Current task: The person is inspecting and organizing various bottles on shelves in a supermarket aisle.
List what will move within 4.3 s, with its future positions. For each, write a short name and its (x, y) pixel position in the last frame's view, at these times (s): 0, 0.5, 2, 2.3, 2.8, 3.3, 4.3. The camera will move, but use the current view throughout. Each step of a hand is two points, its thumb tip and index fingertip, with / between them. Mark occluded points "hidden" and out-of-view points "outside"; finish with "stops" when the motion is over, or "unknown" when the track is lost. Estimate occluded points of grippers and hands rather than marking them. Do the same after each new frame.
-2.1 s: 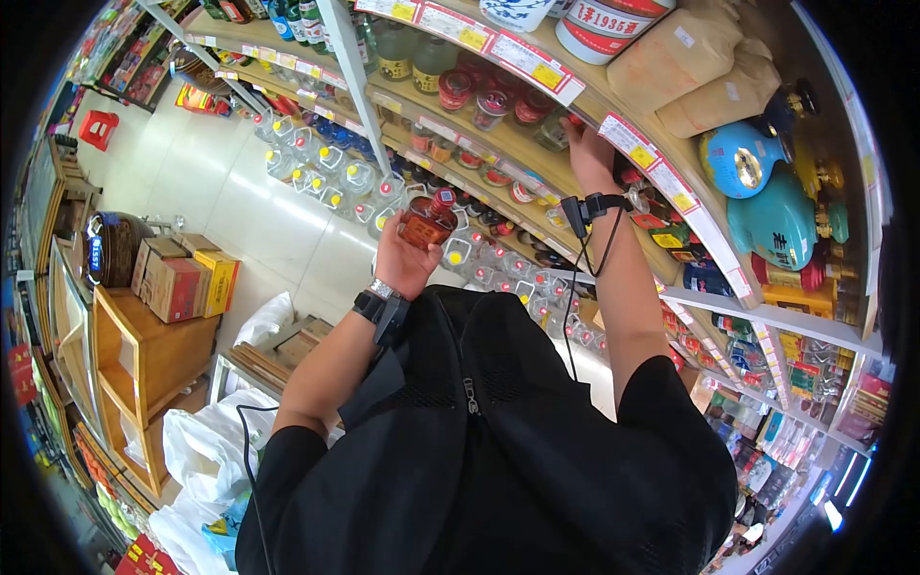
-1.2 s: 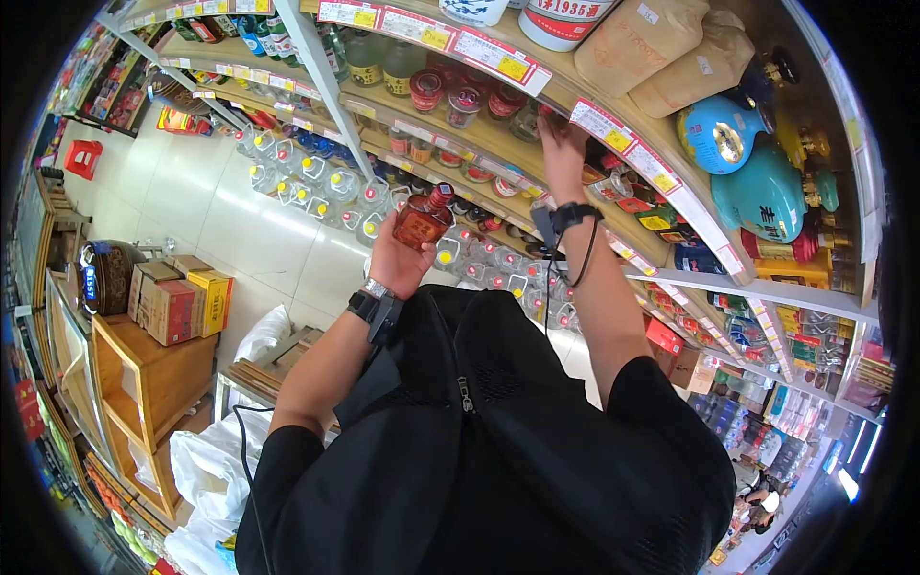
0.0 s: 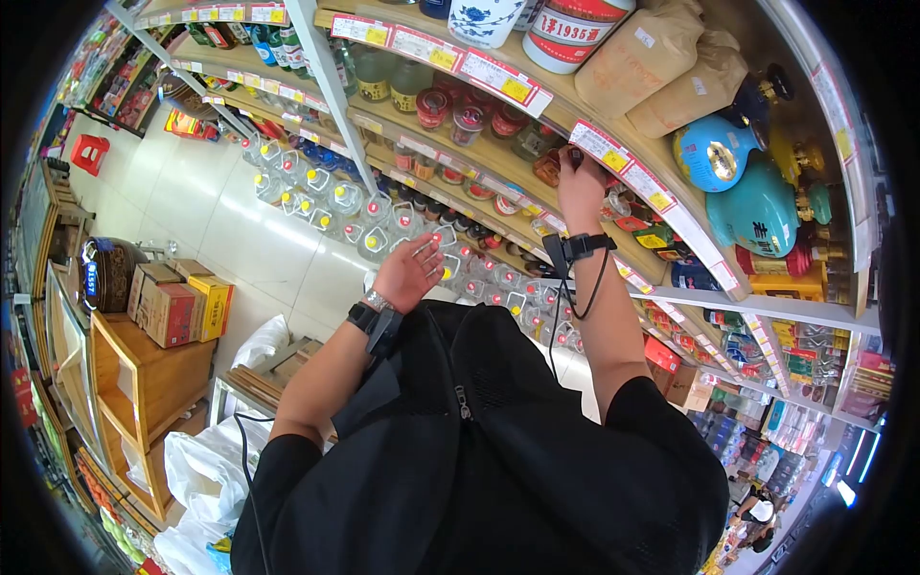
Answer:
dark flat bottle with red cap: hidden hidden hidden hidden hidden (574, 210) (498, 306)
left hand: (415, 237)/(431, 233) (409, 241)/(423, 238) (404, 247)/(417, 245) (404, 246)/(417, 242) (415, 244)/(426, 241) (442, 241)/(456, 240) (486, 278)/(493, 268)
right hand: (565, 148)/(576, 145) (571, 142)/(582, 140) (507, 158)/(510, 151) (513, 159)/(516, 153) (601, 172)/(618, 175) (588, 208)/(599, 205) (612, 202)/(621, 194)

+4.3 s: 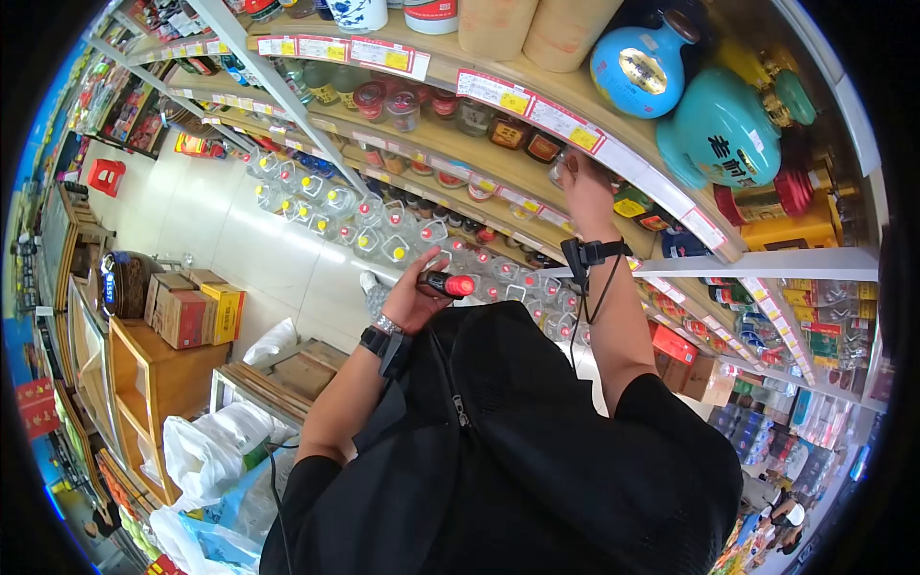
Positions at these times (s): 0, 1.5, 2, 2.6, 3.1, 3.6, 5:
dark flat bottle with red cap: (440, 283) (437, 266) (539, 169) (534, 154) stops
clear bottle with tan stopper: (562, 172) (422, 247) (411, 258) (403, 258) (407, 258) (416, 258) (564, 172)
left hand: (425, 255)/(438, 246) (402, 239)/(432, 236) (385, 246)/(412, 241) (378, 253)/(405, 247) (382, 249)/(411, 244) (388, 245)/(414, 241) (410, 260)/(424, 248)
right hand: (560, 163)/(573, 154) (451, 272)/(456, 247) (543, 157)/(555, 148) (538, 139)/(554, 132) (540, 139)/(555, 135) (503, 186)/(519, 165) (563, 158)/(579, 166)

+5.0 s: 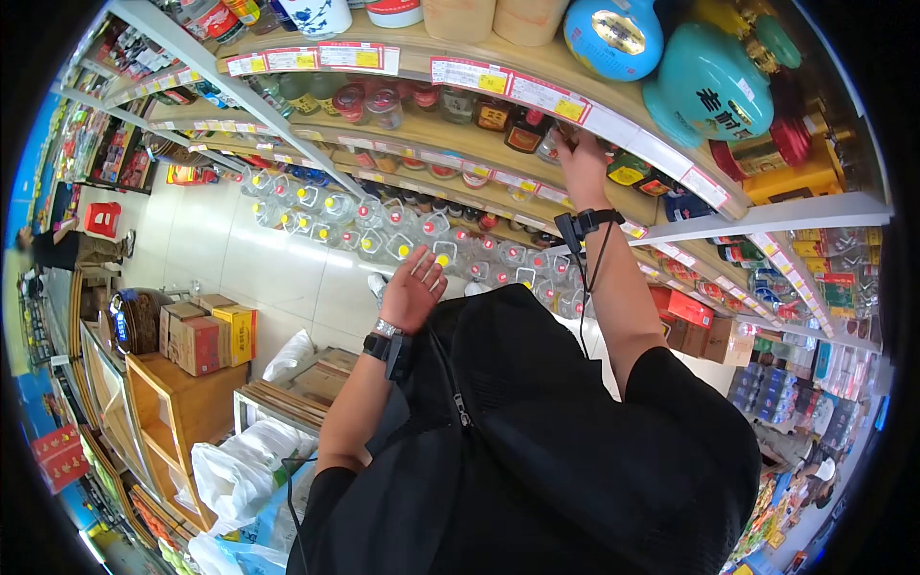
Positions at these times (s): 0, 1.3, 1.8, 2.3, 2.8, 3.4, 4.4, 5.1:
flat bottle with red label and red cap: hidden (486, 270) (473, 295) (474, 300) (478, 300) (467, 290) (595, 156) (592, 155)
green bottle with yellow label: (627, 170) (627, 170) (620, 168) (619, 180) (497, 255) (472, 254) (451, 245) (456, 246)
left hand: (411, 256)/(424, 242) (449, 237)/(470, 230) (466, 265)/(482, 239) (475, 263)/(488, 231) (465, 249)/(486, 235) (443, 235)/(479, 245) (422, 231)/(448, 232) (425, 234)/(452, 233)
right hand: (550, 131)/(568, 137) (505, 250)/(513, 247) (636, 155)/(652, 151) (636, 175)/(645, 174) (531, 236)/(540, 237) (495, 274)/(510, 222) (608, 142)/(618, 128) (556, 183)/(565, 172)

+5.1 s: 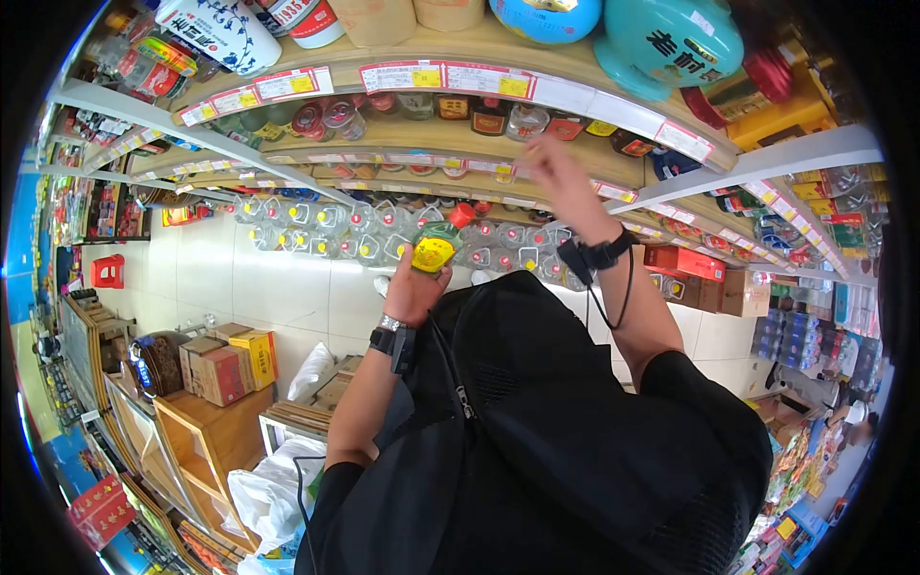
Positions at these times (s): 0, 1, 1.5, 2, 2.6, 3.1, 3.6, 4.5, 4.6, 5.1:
green bottle with yellow label: (437, 246) (598, 137) (598, 137) (604, 136) (604, 136) (604, 136) (597, 136) (510, 213) (478, 238) (435, 250)
dark brown bottle with red cap: (631, 144) hidden hidden (631, 146) (576, 190) (464, 273) (453, 299) (463, 292) (463, 292) (442, 277)
right hand: (524, 166)/(533, 153) (609, 121)/(621, 110) (611, 122)/(626, 116) (642, 140)/(649, 136) (597, 165)/(611, 174) (470, 253)/(486, 252) (614, 121)/(631, 116) (536, 200)/(548, 183) (503, 225)/(513, 204) (452, 254)/(449, 214)

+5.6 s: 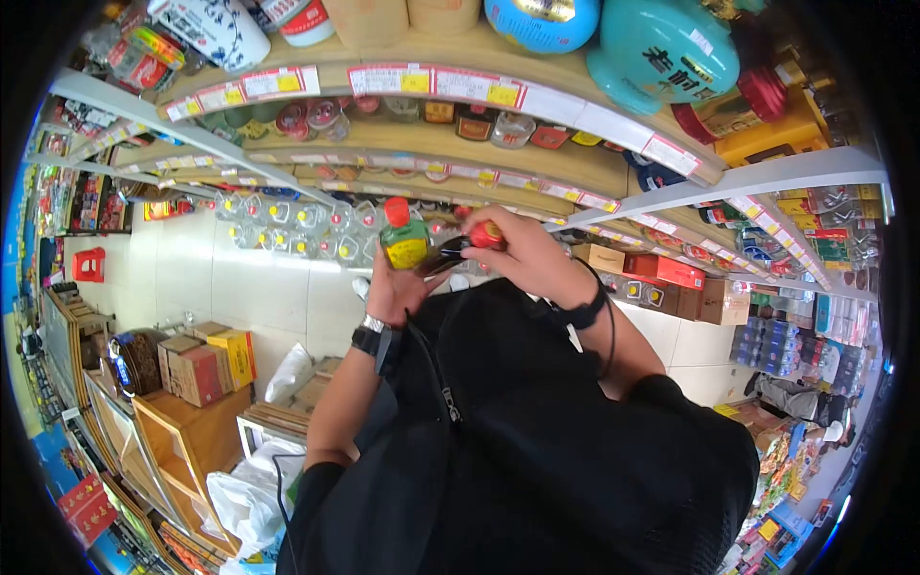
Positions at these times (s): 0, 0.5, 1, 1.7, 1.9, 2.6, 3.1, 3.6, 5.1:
flat bottle with red label and red cap: (549, 137) (549, 137) (549, 137) (549, 137) (549, 137) (549, 137) (549, 137) (549, 137) (429, 301)
green bottle with yellow label: (405, 244) (399, 250) (392, 259) (428, 264) (440, 258) (574, 150) stops
dark brown bottle with red cap: (451, 252) (608, 160) (611, 152) (616, 157) stops
left hand: (378, 237)/(421, 228) (375, 244)/(405, 232) (370, 251)/(400, 240) (396, 249)/(418, 237) (405, 249)/(427, 235) (392, 256)/(410, 239) (391, 256)/(407, 240) (393, 257)/(409, 241) (405, 269)/(419, 247)
right hand: (472, 253)/(476, 224) (618, 144)/(628, 138) (626, 140)/(634, 127) (458, 251)/(452, 231) (460, 241)/(458, 224) (593, 134)/(605, 134) (599, 134)/(609, 135) (590, 134)/(607, 139) (458, 203)/(464, 190)

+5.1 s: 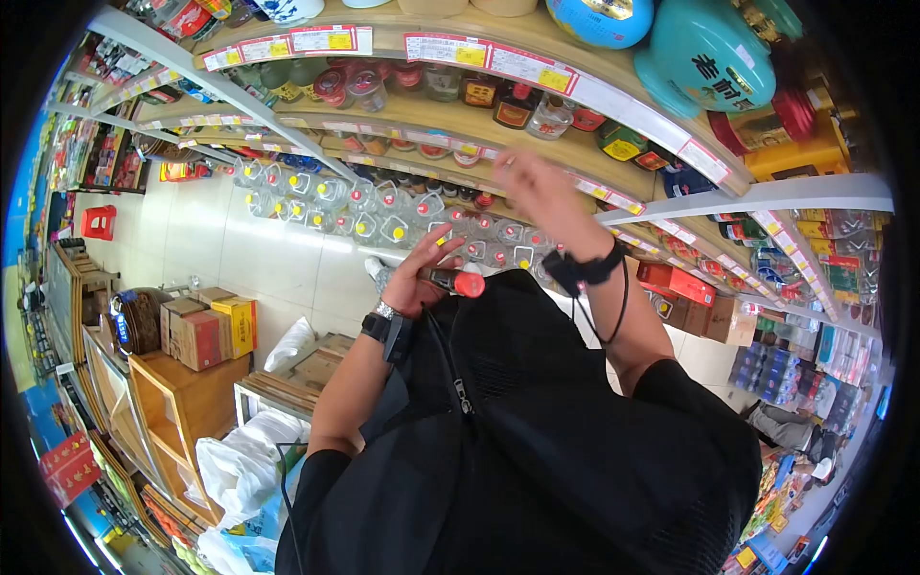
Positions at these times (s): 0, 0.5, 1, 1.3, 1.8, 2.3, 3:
clear bottle with tan stopper: (551, 118) (543, 118) (509, 175) (439, 240) (423, 236) (415, 234) (414, 238)
flat bottle with red label and red cap: (450, 280) (440, 293) (444, 293) (445, 291) (436, 269) (501, 199) (584, 130)
left hand: (433, 242)/(448, 224) (422, 241)/(445, 219) (416, 224)/(451, 214) (411, 221)/(449, 218) (401, 224)/(439, 227) (388, 227)/(413, 219) (385, 233)/(409, 228)
right hand: (499, 179)/(505, 168) (545, 109)/(556, 100) (525, 165)/(542, 153) (452, 246)/(462, 224) (449, 294)/(435, 242) (509, 186)/(516, 173) (594, 110)/(609, 108)

